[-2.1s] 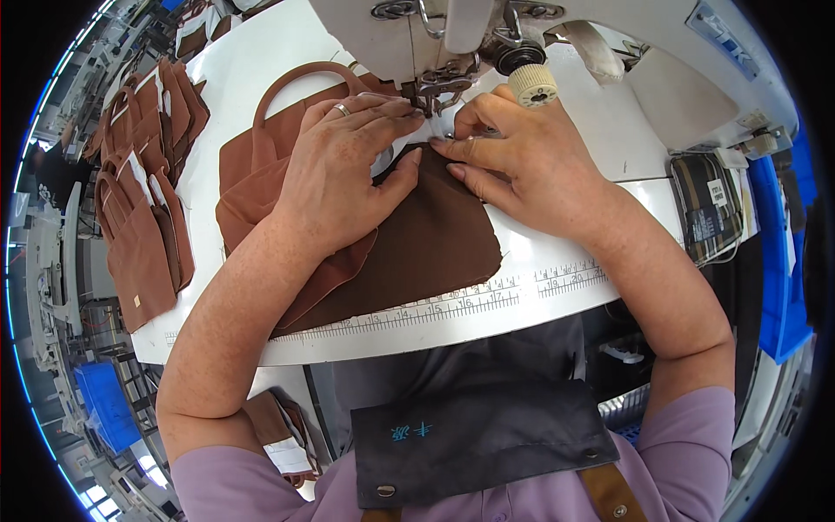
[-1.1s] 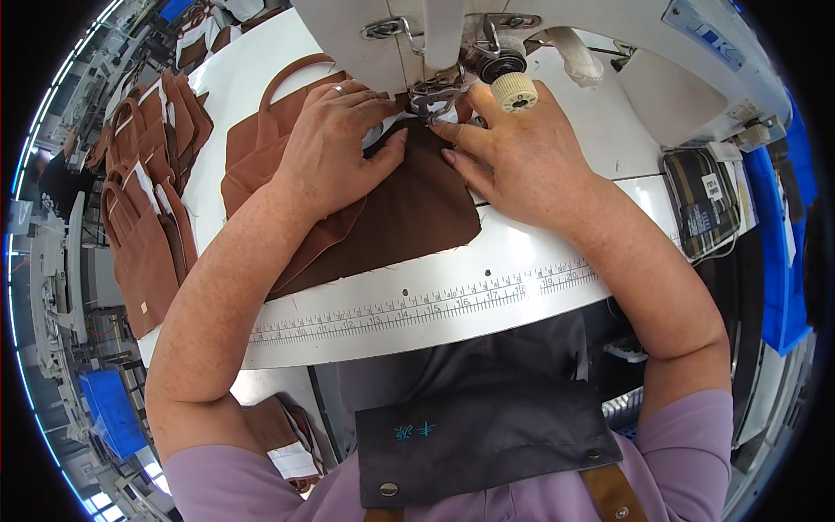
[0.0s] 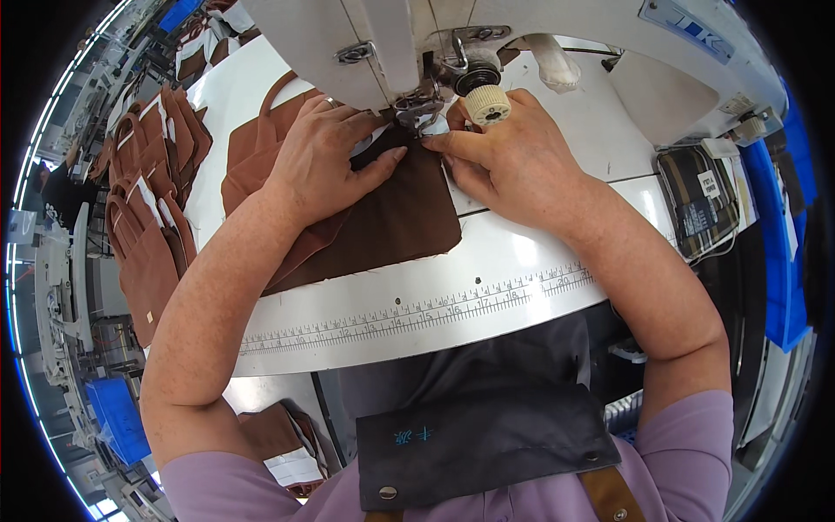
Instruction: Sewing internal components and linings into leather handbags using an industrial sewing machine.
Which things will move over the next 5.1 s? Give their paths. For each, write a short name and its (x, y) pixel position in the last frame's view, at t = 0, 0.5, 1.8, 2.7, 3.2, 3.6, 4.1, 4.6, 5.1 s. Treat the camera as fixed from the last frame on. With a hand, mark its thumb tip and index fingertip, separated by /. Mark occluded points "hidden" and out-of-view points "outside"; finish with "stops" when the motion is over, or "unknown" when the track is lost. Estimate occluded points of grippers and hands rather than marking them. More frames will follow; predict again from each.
brown leather handbag with lining: (356, 206) (335, 154) (307, 108) (256, 154) (327, 294) (381, 255) (383, 331) (224, 440) (274, 455)
left hand: (391, 152)/(382, 124) (378, 106)/(380, 64) (389, 156)/(403, 143) (308, 129)/(320, 120) (362, 331)/(297, 299) (450, 397)/(441, 389) (309, 440)/(265, 390) (203, 445)/(198, 440) (295, 473)/(298, 474)
right hand: (456, 157)/(439, 146) (447, 160)/(428, 152) (487, 62)/(471, 107) (456, 120)/(477, 146) (383, 209)/(401, 176) (375, 166)/(383, 146) (291, 407)/(259, 402) (344, 260)/(336, 229) (442, 200)/(440, 194)

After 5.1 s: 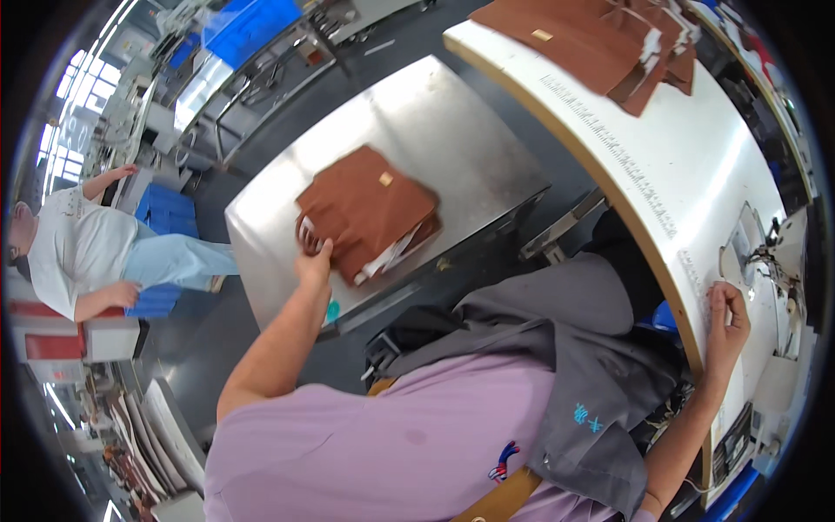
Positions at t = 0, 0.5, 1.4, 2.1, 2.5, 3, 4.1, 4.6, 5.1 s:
brown leather handbag with lining: (365, 209) (473, 251) stops
brown leather handbag with lining: (568, 33) (568, 33) (567, 51) (676, 201) (701, 287) (707, 302) (696, 287) (675, 301) (680, 308)
left hand: (326, 238)/(319, 240) (533, 53)/(528, 28) (599, 15)/(571, 12) (730, 149)/(688, 136) (742, 221)/(711, 209) (713, 280)/(734, 201) (718, 271)/(733, 259) (692, 272)/(687, 268) (692, 276)/(693, 270)
right hand: (718, 291)/(714, 287) (689, 298)/(693, 295) (618, 83)/(622, 59) (684, 202)/(665, 181) (717, 308)/(702, 286) (719, 294)/(703, 287) (708, 295)/(704, 302) (700, 300)/(697, 300) (695, 321)/(688, 319)

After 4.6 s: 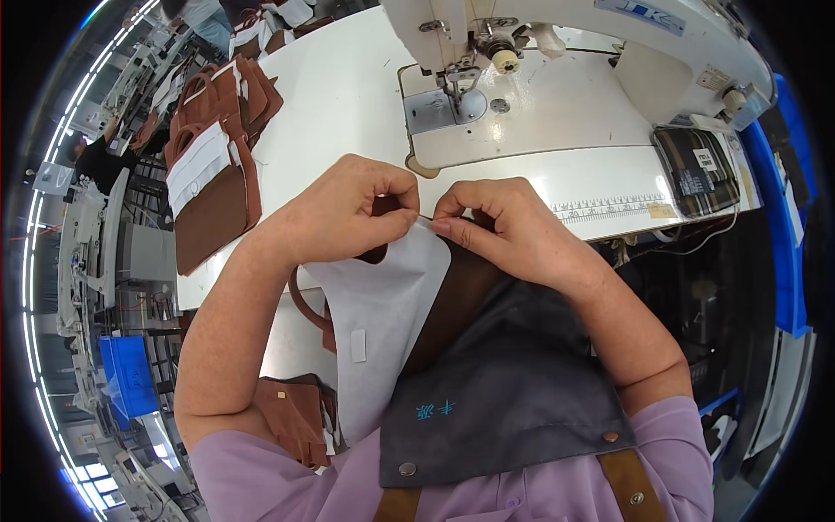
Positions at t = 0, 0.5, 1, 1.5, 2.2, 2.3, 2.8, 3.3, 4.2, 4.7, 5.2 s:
brown leather handbag with lining: (398, 294) (374, 329) (383, 370) (385, 377) (387, 369) (384, 369) (373, 363) (369, 370) (380, 358) (373, 356) (347, 302)
left hand: (402, 224)/(397, 227) (352, 289)/(335, 299) (367, 342)/(353, 351) (359, 354)/(347, 362) (364, 345)/(353, 351) (362, 345)/(351, 347) (342, 337)/(342, 328) (350, 338)/(345, 335) (357, 322)/(350, 319) (355, 316)/(345, 315) (346, 197)/(349, 190)
right hand: (439, 228)/(445, 222) (411, 300)/(416, 296) (411, 352)/(433, 344) (415, 361)/(444, 350) (411, 353)/(417, 342) (408, 354)/(410, 342) (400, 358)/(407, 346) (400, 349)/(405, 340) (403, 339)/(405, 319) (397, 327)/(402, 318) (384, 250)/(381, 216)

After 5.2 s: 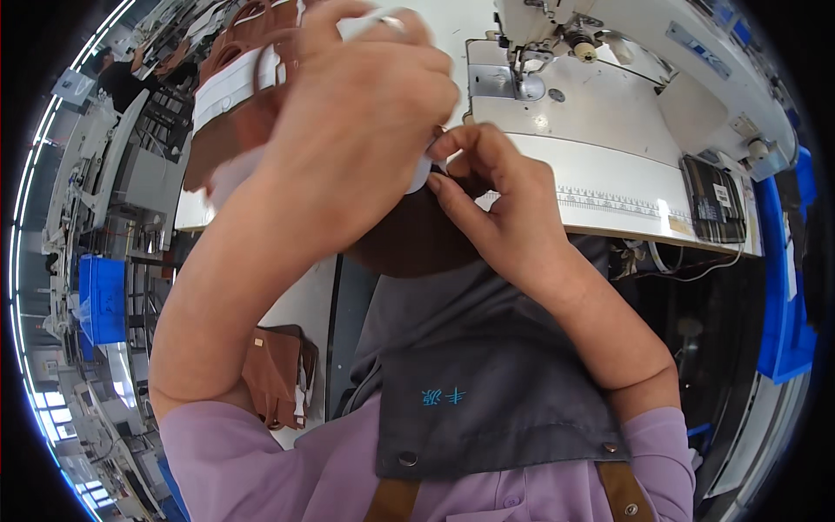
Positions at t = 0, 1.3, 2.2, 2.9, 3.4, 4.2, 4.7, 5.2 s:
brown leather handbag with lining: (385, 228) (432, 167) (436, 166) (445, 142) (444, 126) stops
left hand: (416, 121)/(424, 113) (484, 178)/(485, 160) (479, 163)/(497, 139) (491, 122)/(502, 103) (492, 104)/(503, 86) stops
right hand: (435, 185)/(442, 151) (518, 198)/(508, 165) (518, 197)/(526, 166) (523, 153)/(527, 124) (521, 132)/(529, 112) (524, 135)/(537, 119) (521, 131)/(529, 114) (522, 131)/(530, 119)

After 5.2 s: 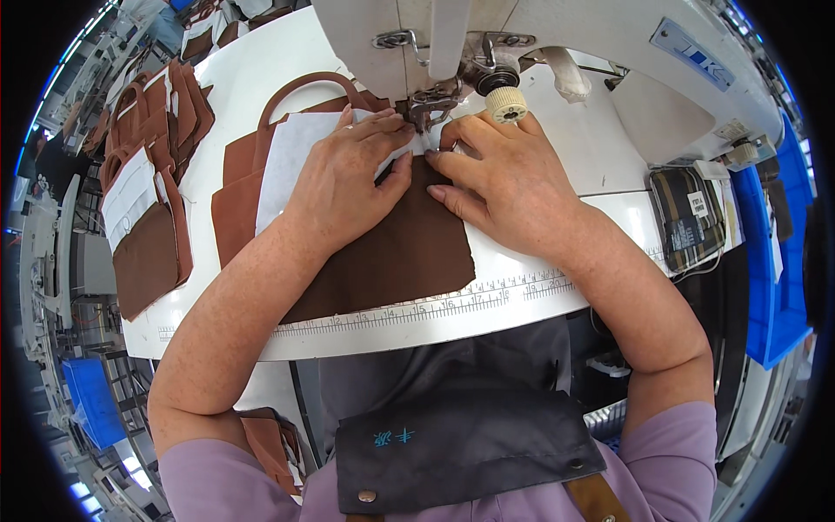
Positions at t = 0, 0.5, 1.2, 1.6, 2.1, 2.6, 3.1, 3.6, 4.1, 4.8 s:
brown leather handbag with lining: (343, 213) (340, 207) (343, 192) (343, 197) (343, 199) (362, 205) (336, 204) (339, 211) (337, 195) (344, 198)
left hand: (401, 156)/(406, 133) (406, 163)/(406, 143) (419, 283)/(418, 242) (396, 272)/(400, 261) (397, 281)/(398, 276) (350, 180)/(351, 175) (442, 217)/(399, 172) (372, 137)/(372, 124) (423, 207)/(414, 165) (412, 212)/(431, 179)
right hand: (440, 196)/(448, 176) (443, 188)/(447, 169) (455, 159)/(432, 149) (457, 166)/(431, 150) (452, 174)/(431, 152) (440, 170)/(430, 153) (433, 151)/(429, 140) (429, 152)/(427, 136) (449, 158)/(436, 147) (457, 173)/(443, 160)

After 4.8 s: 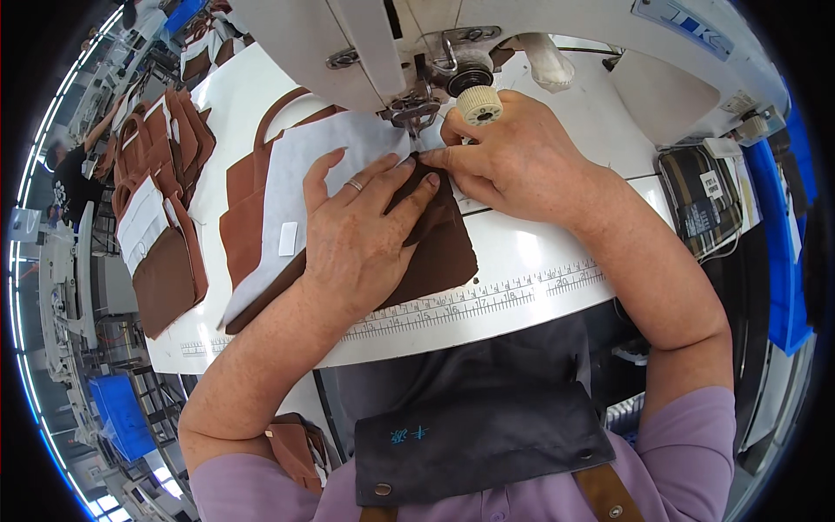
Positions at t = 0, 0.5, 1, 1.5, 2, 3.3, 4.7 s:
brown leather handbag with lining: (346, 209) (338, 190) (330, 178) (320, 141) (312, 113) (305, 101) (373, 359)
left hand: (416, 217)/(431, 183) (402, 183)/(420, 153) (393, 183)/(422, 150) (369, 170)/(397, 142) (384, 158)/(402, 139) (394, 151)/(395, 135) (350, 380)/(304, 318)
right hand: (457, 174)/(442, 162) (451, 156)/(443, 140) (454, 154)/(444, 138) (454, 147)/(444, 130) (455, 157)/(439, 141) (481, 98)/(467, 120) (402, 286)/(386, 224)

